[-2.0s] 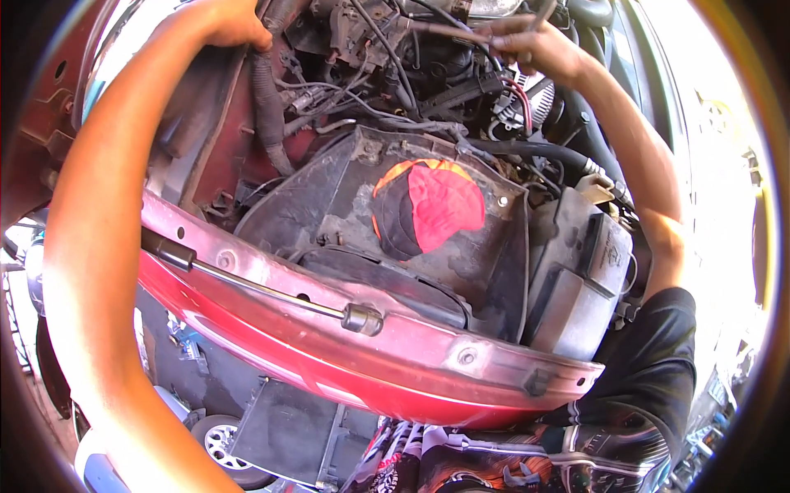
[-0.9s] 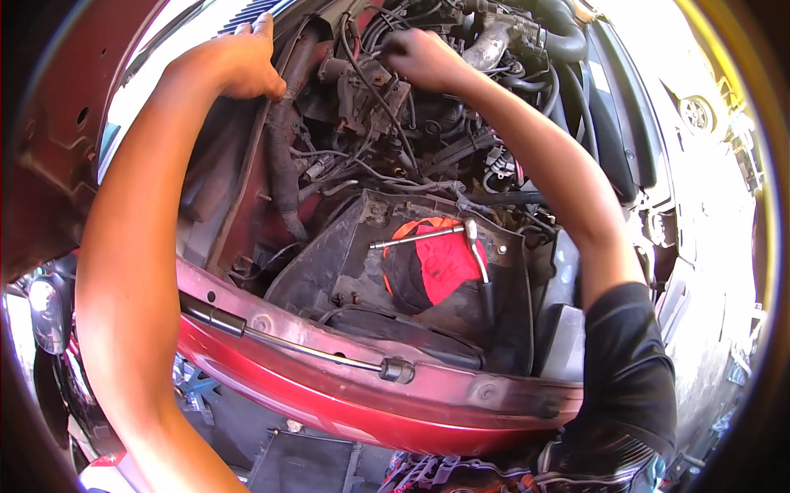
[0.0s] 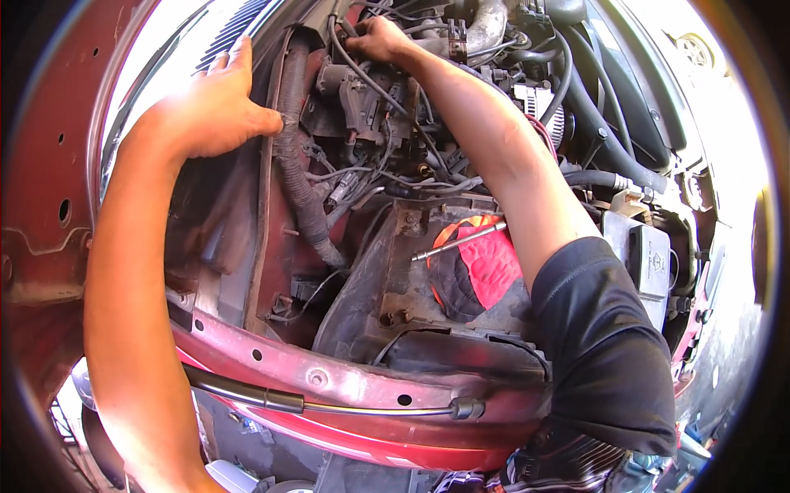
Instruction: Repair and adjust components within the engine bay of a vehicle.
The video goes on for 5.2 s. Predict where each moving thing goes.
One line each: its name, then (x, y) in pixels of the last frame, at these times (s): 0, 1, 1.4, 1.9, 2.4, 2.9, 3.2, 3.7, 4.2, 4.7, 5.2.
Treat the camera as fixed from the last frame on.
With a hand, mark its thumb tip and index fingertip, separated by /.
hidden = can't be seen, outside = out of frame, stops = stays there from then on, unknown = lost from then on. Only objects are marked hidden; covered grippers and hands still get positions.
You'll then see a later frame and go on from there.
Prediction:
ratchet wrench with black grip: (530, 267) (530, 267) (530, 267) (530, 267) (530, 267) (530, 274) (521, 272) (526, 218) (547, 211) (525, 221) (505, 273)
metal extension bar with socket: (459, 242) (459, 242) (459, 242) (459, 242) (459, 242) (459, 242) (457, 247) (455, 217) (458, 158) (415, 114) (446, 183)
left hand: (266, 120)/(235, 40) (267, 112)/(229, 40) (269, 110)/(233, 38) (261, 109)/(235, 38) (258, 121)/(218, 44) (248, 103)/(232, 36) (319, 89)/(329, 20) (490, 202)/(475, 200) (474, 172)/(461, 166) (423, 124)/(412, 121) (423, 192)/(450, 135)
right hand: (344, 46)/(349, 39) (340, 39)/(351, 36) (336, 37)/(354, 37) (344, 36)/(351, 36) (401, 68)/(406, 53) (507, 229)/(499, 204) (493, 233)/(488, 200) (488, 176)/(479, 169) (528, 107)/(488, 178) (492, 173)/(480, 213) (477, 216)/(465, 196)

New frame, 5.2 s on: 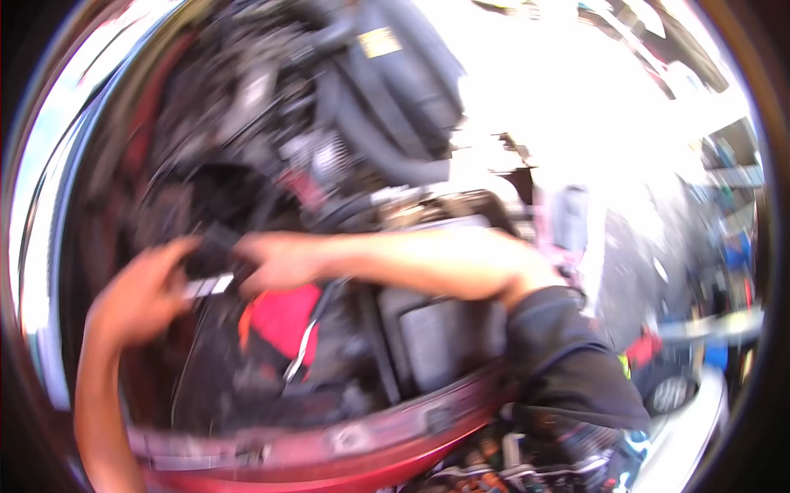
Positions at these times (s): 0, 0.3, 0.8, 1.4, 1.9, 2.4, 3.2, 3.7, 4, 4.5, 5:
metal extension bar with socket: (194, 291) (198, 302) (180, 253) (177, 259) (177, 164) (160, 167) (157, 167) stops
left hand: (185, 302)/(194, 245) (201, 316)/(201, 243) (163, 264)/(166, 264) (160, 272)/(162, 261) (68, 208)/(58, 173) (77, 233)/(66, 224) (87, 238)/(67, 222) (90, 241)/(67, 224) stops
right hand: (246, 297)/(242, 280) (210, 314)/(223, 319) (212, 239)/(233, 266) (219, 235)/(234, 264) (198, 149)/(208, 150) (173, 155)/(181, 155) (173, 157)/(177, 164) (172, 157)/(180, 140) (166, 155)/(176, 169) (166, 146)/(179, 153) (166, 147)/(177, 155)

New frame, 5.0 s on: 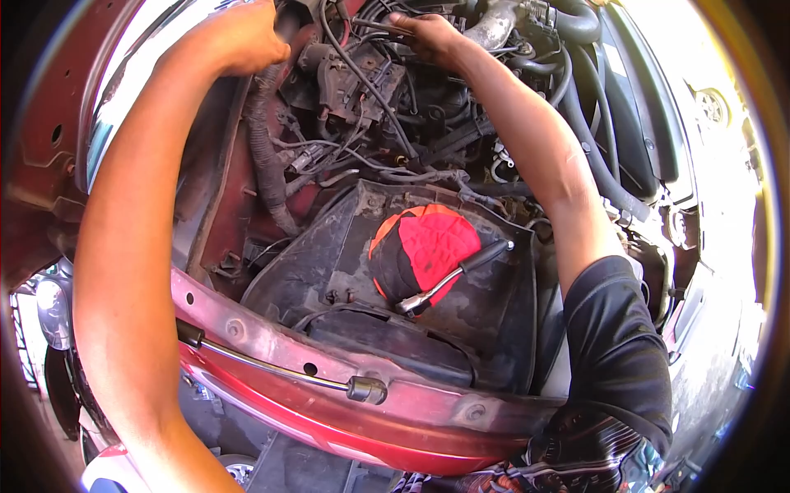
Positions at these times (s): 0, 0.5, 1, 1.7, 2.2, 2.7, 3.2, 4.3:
left hand: (276, 49)/(247, 18) (274, 50)/(245, 19) (264, 48)/(249, 0) (330, 132)/(363, 105) (281, 111)/(348, 92) (283, 102)/(336, 75) (294, 96)/(335, 76) (297, 95)/(331, 74)
right hand: (389, 19)/(393, 34) (394, 24)/(406, 20) (390, 26)/(400, 24) (384, 32)/(396, 30) (390, 32)/(396, 34) stops

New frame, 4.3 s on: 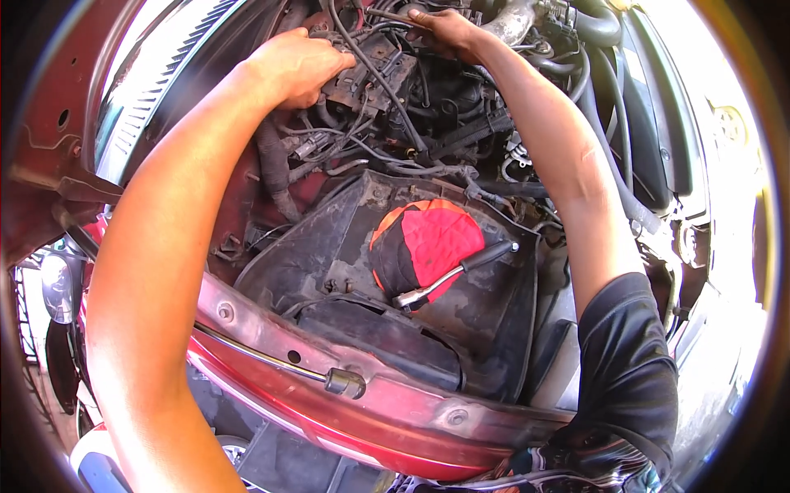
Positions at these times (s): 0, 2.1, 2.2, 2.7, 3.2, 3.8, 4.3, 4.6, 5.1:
ratchet wrench with black grip: (459, 269) (459, 269) (459, 269) (459, 269) (459, 269) (459, 269) (429, 289) (437, 261) (548, 101)
metal extension bar with socket: (389, 16) (386, 16) (390, 13) (392, 15) (413, 36) (401, 19) (390, 4) outside (399, 0)
left hand: (306, 82)/(341, 63) (311, 87)/(343, 66) (314, 90)/(346, 66) (322, 90)/(344, 74) (381, 53)/(395, 19) (384, 40)/(383, 37) (365, 17)/(363, 17) outside outside/(409, 25)
right hand: (408, 11)/(409, 27) (404, 19)/(413, 27) (406, 19)/(418, 19) (410, 23)/(427, 24) (434, 41)/(444, 48) (444, 284)/(430, 261) (441, 285)/(431, 274) (421, 265)/(408, 258) (523, 46)/(519, 26)

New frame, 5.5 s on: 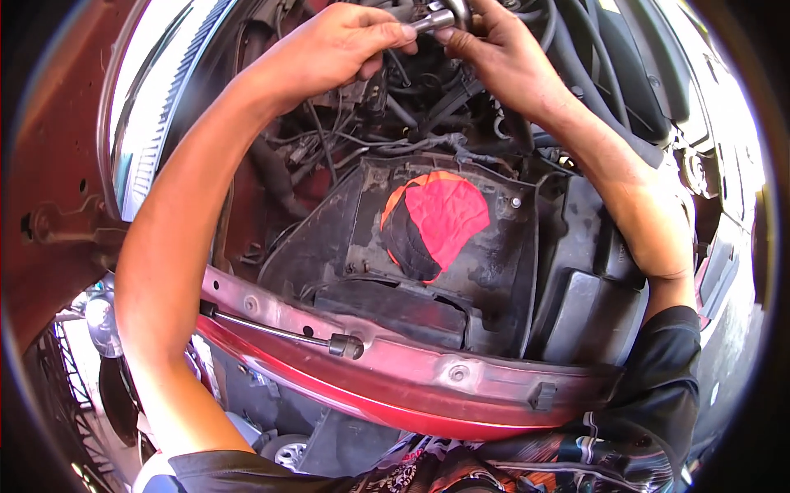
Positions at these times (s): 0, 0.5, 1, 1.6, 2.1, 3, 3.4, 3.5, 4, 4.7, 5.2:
ratchet wrench with black grip: (484, 62) (494, 88) (467, 121) (482, 88) (470, 165) outside outside outside outside outside outside
metal extension bar with socket: (401, 31) (394, 32) (368, 58) (382, 26) (371, 16) (360, 6) (362, 13) (360, 13) (366, 14) (360, 9) (360, 8)
thin black rubber hose: (317, 126) (317, 126) (317, 126) (317, 126) (317, 126) (316, 110) (278, 12) (275, 15) (259, 27) (240, 41) (232, 50)
left hand: (407, 34)/(403, 54) (400, 31)/(395, 58) (395, 62)/(388, 48) (401, 21)/(395, 46) (418, 77)/(411, 69) (313, 52)/(295, 42) (269, 45)/(255, 48) (249, 39)/(239, 38) (227, 67)/(220, 58) (211, 75)/(214, 67) (210, 77)/(214, 70)
right hand: (441, 28)/outside (443, 38)/(439, 1) (431, 69)/(423, 62) (481, 9)/(433, 14) (449, 113)/(426, 60) (405, 8)/(399, 4) (401, 11)/(393, 5) (398, 12)/(390, 6) (404, 12)/(396, 5) (399, 10)/(392, 4) (394, 15)/(395, 9)

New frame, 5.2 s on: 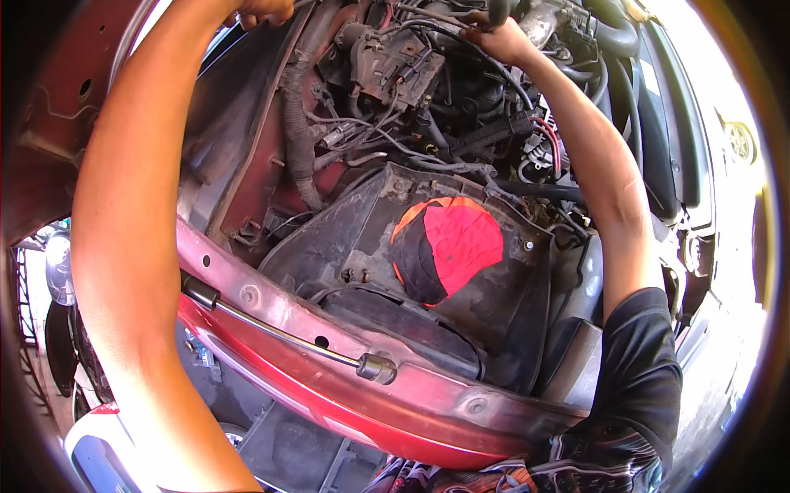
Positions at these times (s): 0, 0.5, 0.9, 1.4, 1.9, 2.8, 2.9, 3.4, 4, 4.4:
ratchet wrench with black grip: (496, 15) (498, 11) (503, 6) (482, 67) (507, 39) (505, 210) (494, 208) (478, 238) stops
metal extension bar with socket: (431, 14) (426, 16) (428, 16) (428, 19) (432, 24) (447, 288) (439, 285) (423, 297) stops
left hand: (272, 20)/(275, 15) (271, 15)/(276, 12) (274, 17)/(280, 12) (277, 19)/(283, 11) (276, 20)/(278, 15) (279, 18)/(276, 12) (277, 18)/(275, 13) (283, 18)/(278, 12) (293, 14)/(290, 5) (291, 7)/(288, 2)
right hand: (460, 32)/(461, 27) (462, 30)/(457, 25) (463, 35)/(457, 20) (459, 47)/(457, 23) (464, 46)/(460, 32) (476, 270)/(477, 278) (466, 267)/(468, 279) (457, 266)/(495, 255) (389, 3)/(403, 3) (386, 7)/(401, 5)

